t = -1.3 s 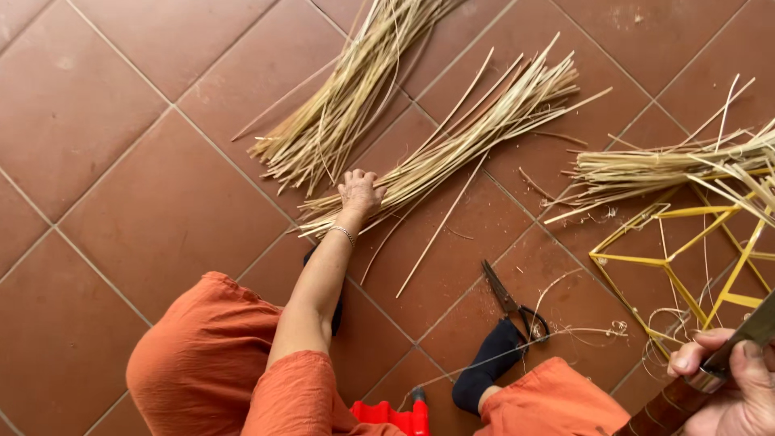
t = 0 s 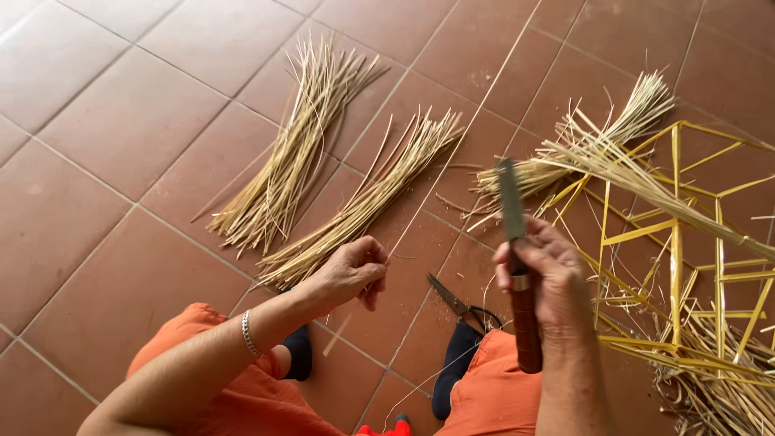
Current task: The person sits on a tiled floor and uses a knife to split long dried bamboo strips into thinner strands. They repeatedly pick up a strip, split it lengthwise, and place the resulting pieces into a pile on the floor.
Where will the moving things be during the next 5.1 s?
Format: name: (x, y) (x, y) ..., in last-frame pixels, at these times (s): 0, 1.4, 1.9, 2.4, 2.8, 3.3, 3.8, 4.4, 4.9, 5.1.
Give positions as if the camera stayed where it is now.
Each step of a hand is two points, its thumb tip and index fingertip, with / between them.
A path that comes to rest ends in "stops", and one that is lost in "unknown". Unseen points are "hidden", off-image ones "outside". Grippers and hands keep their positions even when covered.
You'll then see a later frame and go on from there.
wooden-handled knife: (518, 264) (469, 283) (493, 276) (513, 273) (488, 267) (438, 277) (491, 274) (537, 273) (459, 291) (445, 285)
long thin bamboo strip: (443, 170) (603, 197) (593, 220) (546, 236) (444, 238) (420, 248) (357, 256) (286, 245) (328, 258) (374, 259)
left hand: (383, 265)/(385, 263) (392, 287)/(386, 284) (364, 283)/(357, 280) (317, 271)/(315, 267) (337, 257)/(344, 244) (391, 257)/(392, 254) (350, 258)/(352, 255) (302, 247)/(307, 242) (378, 250)/(381, 243) (401, 257)/(403, 250)
right hand: (518, 240)/(510, 220) (470, 263)/(471, 253) (497, 257)/(498, 248) (517, 254)/(519, 246) (490, 244)/(493, 240) (440, 253)/(442, 247) (497, 253)/(499, 247) (553, 255)/(554, 247) (456, 269)/(450, 245) (445, 264)/(440, 245)

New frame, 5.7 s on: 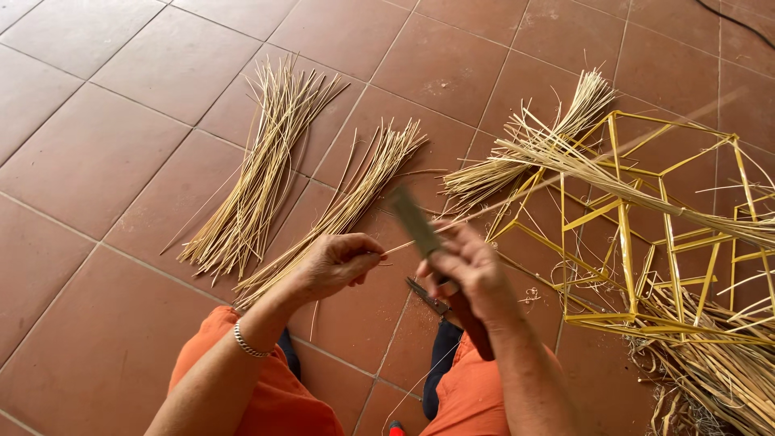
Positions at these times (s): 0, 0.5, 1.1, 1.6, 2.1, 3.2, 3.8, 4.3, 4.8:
wooden-handled knife: (442, 272) (428, 279) (449, 269) (427, 281) (433, 277) (499, 257) (447, 266) (466, 264) (502, 258)
long thin bamboo strip: (545, 183) (530, 182) (537, 183) (546, 188) (551, 188) (424, 237) (390, 249) (370, 258) (303, 259)
left hand: (377, 261)/(382, 261) (393, 265)/(394, 268) (387, 266)/(388, 268) (390, 269)/(389, 272) (384, 269)/(385, 267) (312, 258)/(315, 254) (369, 260)/(370, 256) (345, 267)/(347, 263) (319, 260)/(323, 258)
right hand: (439, 253)/(433, 231) (423, 259)/(420, 249) (441, 250)/(438, 238) (425, 259)/(423, 249) (428, 258)/(427, 248) (500, 236)/(503, 231) (444, 245)/(448, 240) (466, 245)/(469, 239) (505, 237)/(508, 232)

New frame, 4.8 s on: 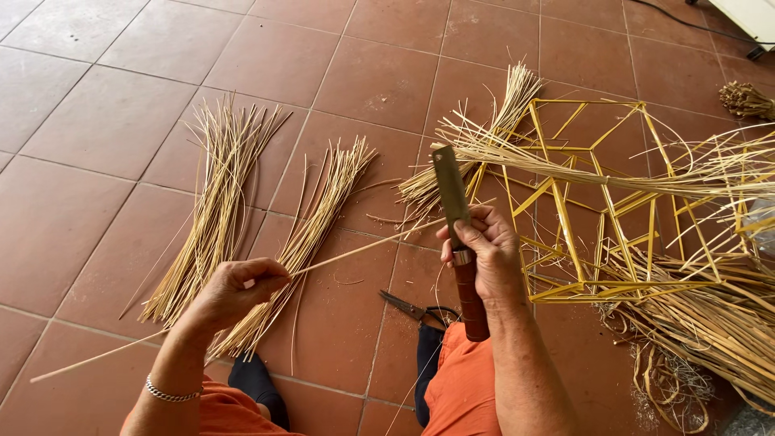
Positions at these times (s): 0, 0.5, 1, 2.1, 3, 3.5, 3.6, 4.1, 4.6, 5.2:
wooden-handled knife: (460, 242) (465, 238) (389, 269) (418, 251) (429, 247) (405, 262) (418, 253) (429, 248) (406, 258) (415, 257)
long thin bamboo strip: (266, 285) (204, 239) (252, 230) (472, 143) (481, 173) (466, 169) (474, 184) (484, 188) (377, 237) (371, 246)
left hand: (287, 282)/(291, 279) (224, 225)/(218, 222) (278, 222)/(279, 220) (351, 254)/(353, 248) (348, 267)/(349, 262) (354, 258)/(354, 255) (349, 256)/(348, 254) (326, 263)/(325, 257) (343, 262)/(342, 257) (338, 270)/(339, 266)
right hand: (459, 221)/(461, 216) (468, 216)/(467, 206) (382, 251)/(370, 221) (408, 233)/(397, 211) (423, 227)/(419, 216) (399, 244)/(395, 231) (412, 235)/(409, 221) (429, 226)/(429, 216) (401, 239)/(401, 229) (412, 237)/(412, 227)

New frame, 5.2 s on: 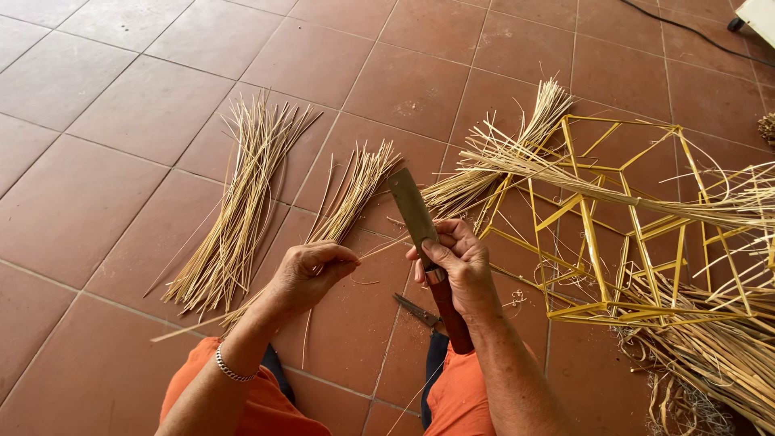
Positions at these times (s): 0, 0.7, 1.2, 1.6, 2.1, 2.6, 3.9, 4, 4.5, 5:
wooden-handled knife: (431, 260) (452, 250) (477, 248) (533, 240) (430, 265) (426, 263) (406, 279) stops
long thin bamboo strip: (387, 246) (369, 251) (310, 270) (269, 268) (389, 234) (382, 232) (412, 227) (411, 226) (388, 236) (375, 251)
left hand: (353, 267)/(354, 262) (332, 272)/(335, 267) (296, 281)/(302, 274) (286, 267)/(289, 259) (352, 264)/(355, 257) (344, 255)/(348, 250) (354, 257)/(355, 252) (343, 251)/(347, 250) (314, 236)/(319, 239) (296, 228)/(306, 230)
right hand: (430, 241)/(430, 231) (450, 232)/(450, 221) (477, 228)/(478, 219) (534, 221)/(532, 215) (422, 243)/(413, 219) (421, 240)/(415, 217) (403, 258)/(394, 231) (405, 256)/(395, 230) (404, 256)/(395, 229) (406, 262)/(396, 235)

